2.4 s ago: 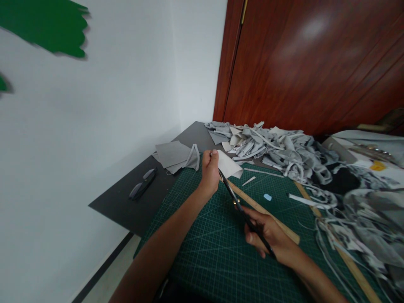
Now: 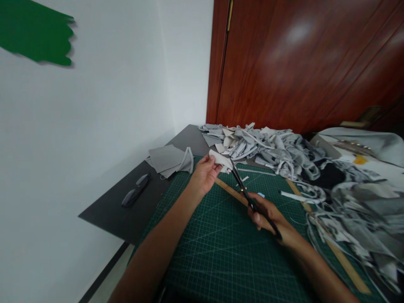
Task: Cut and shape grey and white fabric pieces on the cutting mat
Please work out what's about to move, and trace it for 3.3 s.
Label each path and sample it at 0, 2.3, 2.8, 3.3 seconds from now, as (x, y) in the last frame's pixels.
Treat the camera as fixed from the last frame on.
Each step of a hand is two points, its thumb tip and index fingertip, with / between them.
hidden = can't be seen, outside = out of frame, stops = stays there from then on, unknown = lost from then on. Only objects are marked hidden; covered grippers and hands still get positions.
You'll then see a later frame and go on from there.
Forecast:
white rectangular fabric piece: (220, 161) hidden hidden (221, 172)

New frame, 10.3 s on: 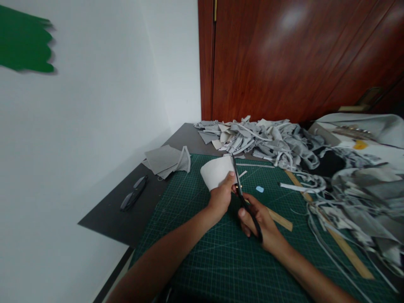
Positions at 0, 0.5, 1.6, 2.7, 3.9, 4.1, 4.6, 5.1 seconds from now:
black tailor's scissors: (241, 193) (240, 192) (241, 191) (267, 177) (272, 170) (270, 170) (263, 175) (256, 178)
white rectangular fabric piece: (217, 172) (217, 171) (218, 170) (236, 177) (254, 208) (249, 203) (237, 184) (237, 184)
left hand: (232, 171)/(235, 186) (232, 170)/(234, 186) (233, 170)/(234, 184) (236, 174)/(237, 161) (251, 199)/(256, 199) (256, 190)/(256, 186) (237, 165)/(243, 163) (234, 164)/(231, 165)
right hand: (238, 208)/(232, 196) (237, 207)/(231, 195) (237, 206)/(233, 194) (250, 191)/(259, 175) (267, 188)/(264, 173) (262, 187)/(262, 172) (248, 189)/(258, 176) (248, 197)/(249, 178)

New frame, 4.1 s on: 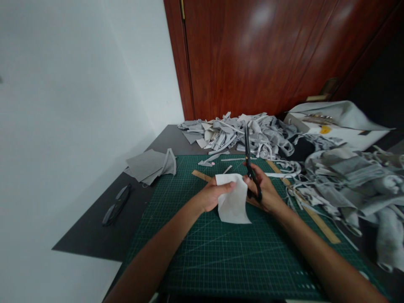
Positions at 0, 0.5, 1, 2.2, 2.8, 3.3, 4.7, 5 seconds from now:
black tailor's scissors: (249, 164) (244, 169) (237, 173) (230, 189) stops
white rectangular fabric piece: (233, 198) (221, 181) (220, 181) (213, 179) stops
left hand: (237, 184)/(239, 180) (217, 163)/(224, 161) (214, 163)/(214, 164) (208, 160)/(209, 164) stops
right hand: (242, 181)/(243, 166) (231, 185)/(240, 170) (231, 192)/(232, 174) (229, 203)/(221, 188) (230, 203)/(222, 188) (226, 204)/(219, 189) (227, 200)/(219, 189) (227, 200)/(220, 189)

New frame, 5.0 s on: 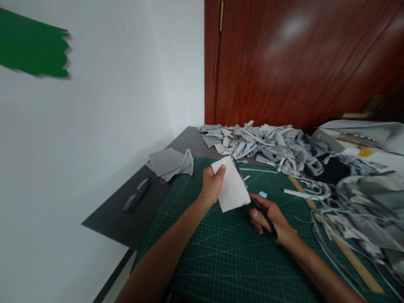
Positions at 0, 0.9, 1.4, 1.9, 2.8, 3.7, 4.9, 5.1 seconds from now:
left hand: (228, 165)/(227, 169) (228, 164)/(227, 169) (228, 165)/(228, 170) (228, 164)/(227, 170) (229, 164)/(227, 169) (236, 167)/(234, 169) stops
right hand: (248, 209)/(238, 197) (248, 209)/(237, 195) (247, 210)/(236, 195) (246, 209)/(236, 195) (245, 208)/(238, 196) (252, 209)/(246, 191) (249, 206)/(241, 193) (248, 207)/(242, 193)

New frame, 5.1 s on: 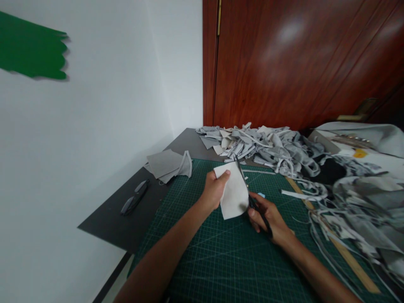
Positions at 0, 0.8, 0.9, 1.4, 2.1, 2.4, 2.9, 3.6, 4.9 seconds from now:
black tailor's scissors: (249, 196) (251, 196) (251, 196) (250, 196) (253, 191) (259, 185) (269, 182) (272, 180) (277, 187)
white rectangular fabric piece: (233, 190) (234, 191) (234, 191) (234, 192) (235, 189) (234, 186) (239, 182) (230, 173) (232, 176)
left hand: (234, 170)/(233, 172) (236, 171)/(234, 173) (236, 171)/(235, 174) (236, 172)/(236, 174) (236, 171)/(234, 171) (230, 167)/(229, 166) (244, 177)/(240, 171) (238, 172)/(228, 163) (239, 174)/(232, 168)
right hand: (246, 208)/(240, 195) (250, 208)/(242, 194) (249, 208)/(242, 194) (247, 207)/(241, 194) (249, 204)/(245, 192) (252, 202)/(254, 186) (253, 193)/(261, 181) (254, 194)/(265, 179) (281, 203)/(274, 191)

